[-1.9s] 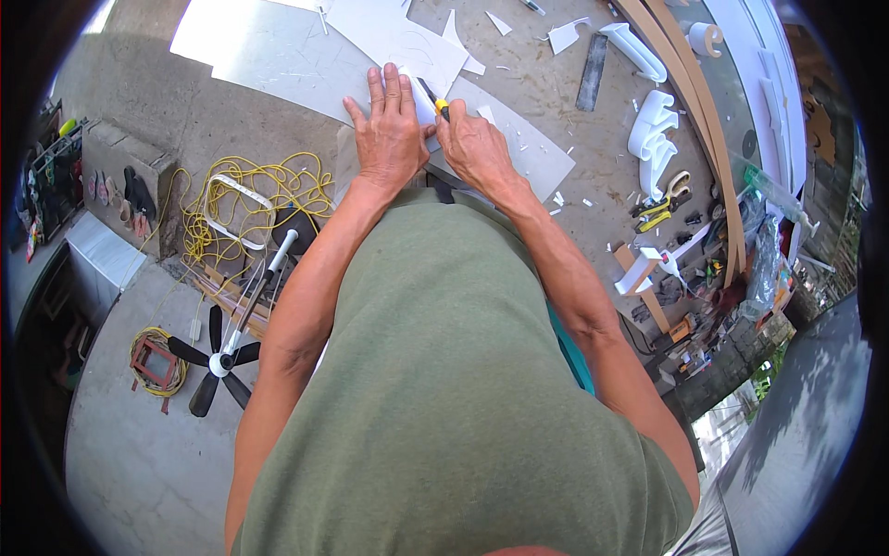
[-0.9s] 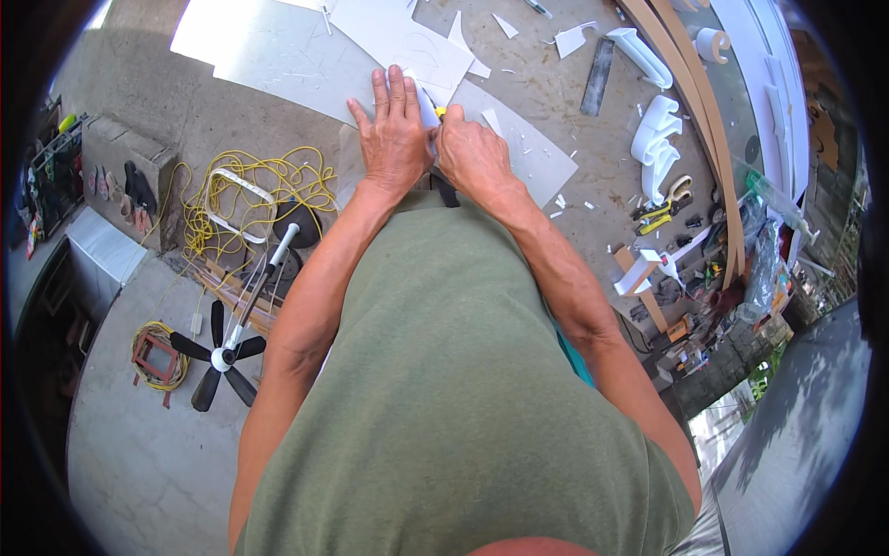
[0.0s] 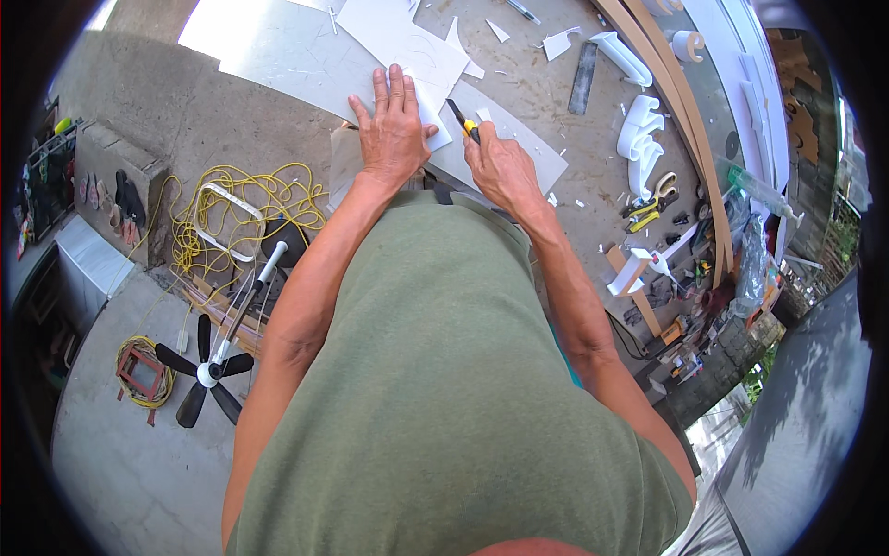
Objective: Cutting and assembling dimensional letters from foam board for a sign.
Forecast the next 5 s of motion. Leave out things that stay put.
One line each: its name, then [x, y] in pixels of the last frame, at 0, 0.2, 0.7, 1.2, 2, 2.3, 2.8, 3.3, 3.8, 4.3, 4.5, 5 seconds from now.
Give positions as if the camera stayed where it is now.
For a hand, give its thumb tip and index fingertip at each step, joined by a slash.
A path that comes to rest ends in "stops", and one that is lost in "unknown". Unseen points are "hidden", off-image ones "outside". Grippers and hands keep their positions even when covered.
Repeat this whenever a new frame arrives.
yellow and black utility knife: [469, 126] [453, 109] [439, 103] [436, 105] [438, 116] [453, 140] [477, 138] [477, 102] [469, 89] [480, 78] [553, 87] [513, 143]
white rectangular straightedge strip: [428, 115] [426, 111] [421, 106] [420, 107] [421, 113] [424, 117] [407, 118] [413, 120] [411, 116] [411, 117] [410, 114] [402, 117]
triangular white foam offcut: hidden hidden hidden hidden hidden hidden hidden [428, 104] [430, 100] [445, 89] [512, 81] [525, 79]
left hand: [429, 126]/[405, 76] [431, 125]/[406, 75] [427, 124]/[403, 78] [423, 124]/[404, 77] [425, 126]/[404, 78] [429, 129]/[404, 79] [408, 122]/[387, 76] [406, 120]/[404, 77] [409, 120]/[402, 78] [409, 118]/[402, 76] [407, 119]/[401, 76] [416, 91]/[416, 70]
right hand: [466, 142]/[483, 145] [449, 124]/[467, 126] [434, 118]/[453, 119] [432, 121]/[450, 120] [437, 137]/[453, 131] [460, 162]/[468, 158] [474, 151]/[489, 153] [447, 101]/[463, 92] [449, 93]/[466, 90] [462, 85]/[464, 82] [528, 84]/[537, 83] [519, 124]/[498, 126]

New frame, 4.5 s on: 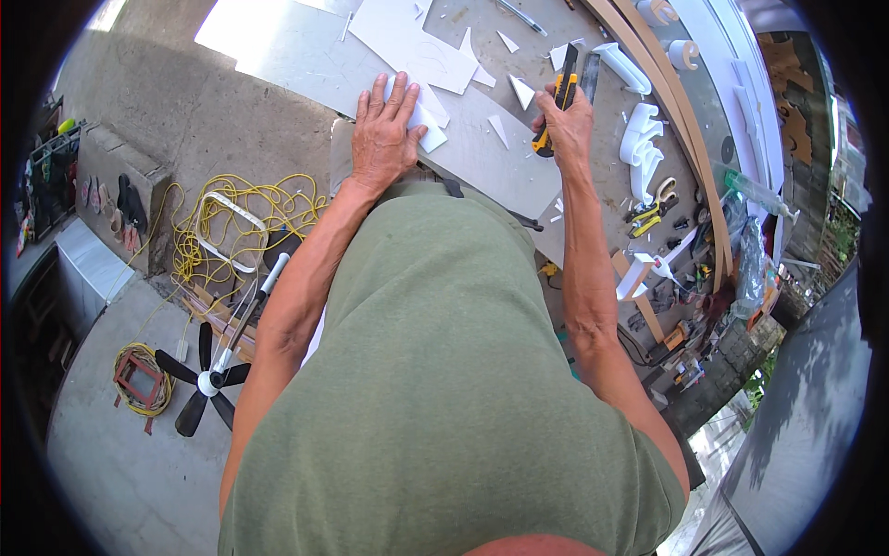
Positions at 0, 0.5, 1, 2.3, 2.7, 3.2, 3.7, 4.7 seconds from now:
yellow and black utility knife: [560, 97] [525, 149] [504, 160] [433, 148] [500, 163] [536, 149] [540, 139] [478, 160]
white rectangular straightedge strip: [424, 122] [418, 124] [418, 124] [406, 133] [482, 135] [530, 115] [529, 103] [446, 132]
notched white foam board with traced letters: [410, 44] [410, 44] [410, 44] [410, 51] [412, 56] [399, 58] [392, 67] [435, 58]
left hand: [420, 127]/[416, 85] [432, 98]/[431, 79] [416, 104]/[417, 88] [391, 33]/[417, 5] [402, 61]/[445, 29] [398, 65]/[404, 34] [403, 64]/[394, 44] [438, 44]/[457, 46]
right hand: [536, 94]/[544, 93] [530, 130]/[510, 134] [502, 153]/[489, 148] [444, 166]/[458, 144] [502, 180]/[516, 159] [527, 165]/[543, 149] [530, 155]/[546, 137] [477, 174]/[482, 147]

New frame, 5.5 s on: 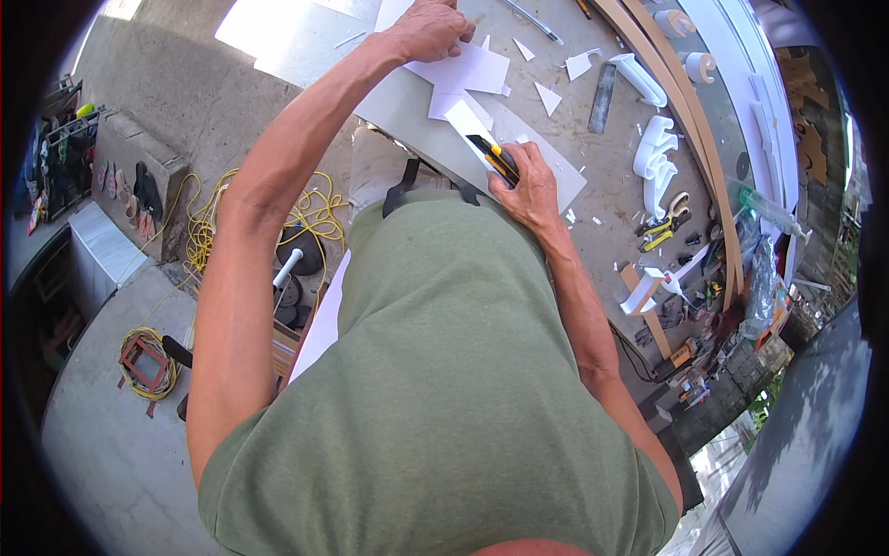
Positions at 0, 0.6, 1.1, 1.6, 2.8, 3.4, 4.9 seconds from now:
yellow and black utility knife: [497, 160] [471, 145] [533, 107] [571, 136] [468, 146] [454, 117] [452, 117]
white rectangular straightedge strip: [469, 128] [445, 117] [510, 72] [556, 99] [431, 115] [418, 118] [414, 121]
notched white foam board with traced letters: [444, 67] [412, 60] [402, 60] [370, 67] [448, 54] [450, 49] [447, 61]
left hand: [449, 50]/[459, 42] [405, 38]/[415, 21] [391, 82]/[355, 53] [345, 86]/[287, 84] [356, 51]/[351, 25] [425, 136]/[401, 91] [420, 140]/[397, 91]
right hand: [493, 175]/[504, 149] [470, 161]/[481, 134] [513, 121]/[531, 108] [550, 137]/[560, 142] [462, 162]/[469, 137] [442, 133]/[455, 123] [434, 136]/[455, 129]

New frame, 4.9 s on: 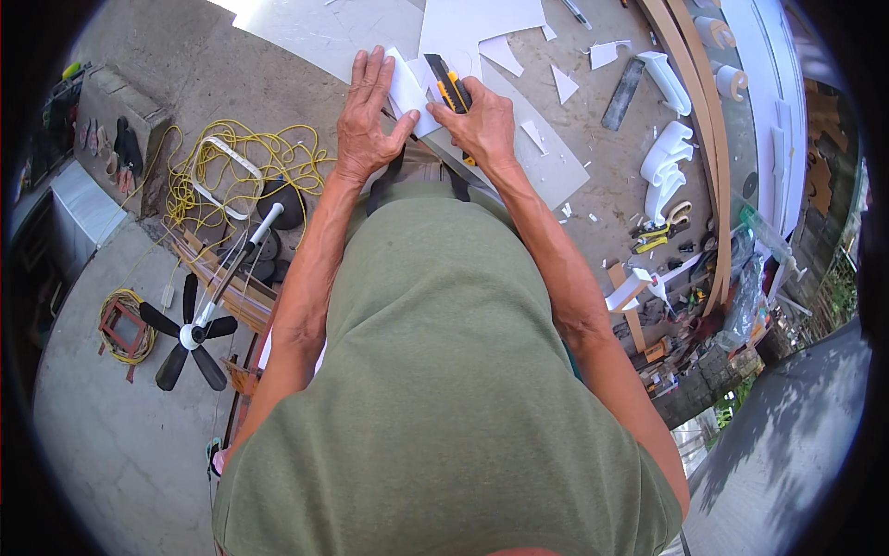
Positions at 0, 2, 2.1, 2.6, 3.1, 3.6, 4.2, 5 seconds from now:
yellow and black utility knife: [451, 89] [449, 88] [449, 88] [450, 88] [449, 88] [450, 87] [468, 90] [486, 91]
right hand: [430, 109]/[453, 101] [428, 103]/[456, 104] [429, 103]/[456, 104] [430, 108]/[453, 101] [428, 107]/[453, 102] [429, 106]/[456, 99] [456, 95]/[467, 99] [475, 96]/[484, 92]

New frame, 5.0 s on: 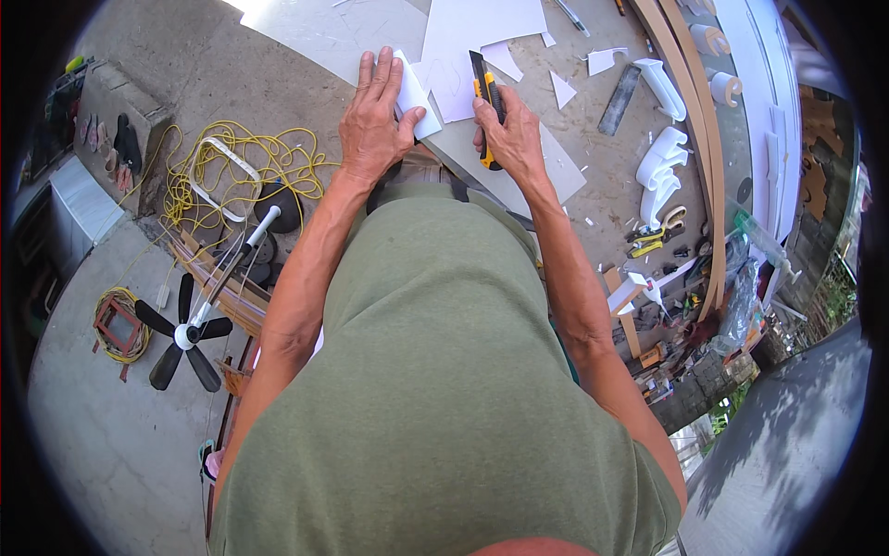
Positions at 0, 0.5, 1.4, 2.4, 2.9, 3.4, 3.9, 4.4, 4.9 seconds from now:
yellow and black utility knife: [486, 96] [456, 94] [435, 87] [449, 85] stops
right hand: [476, 101]/[484, 97] [453, 108]/[468, 107] [435, 101]/[451, 102] stops

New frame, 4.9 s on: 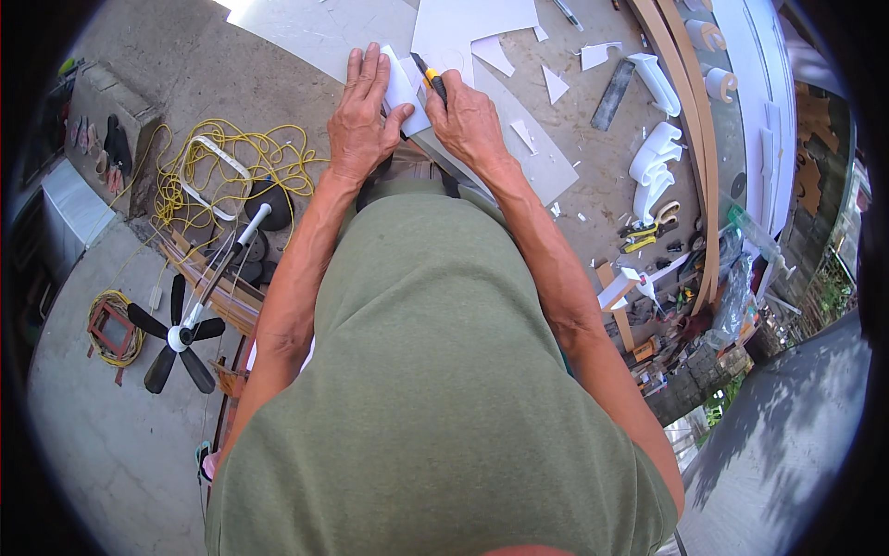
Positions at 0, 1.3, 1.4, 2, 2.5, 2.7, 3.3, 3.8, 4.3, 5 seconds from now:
yellow and black utility knife: [435, 82] [426, 81] [426, 80] [422, 80] [421, 84] [422, 89] [425, 89] [428, 105] [422, 104] [441, 101]
right hand: [429, 93]/[446, 92] [424, 94]/[441, 92] [424, 95]/[441, 92] [420, 97]/[439, 96] [417, 107]/[437, 102] [421, 108]/[437, 106] [425, 106]/[441, 102] [434, 130]/[444, 124] [425, 128]/[437, 125] [435, 116]/[453, 120]

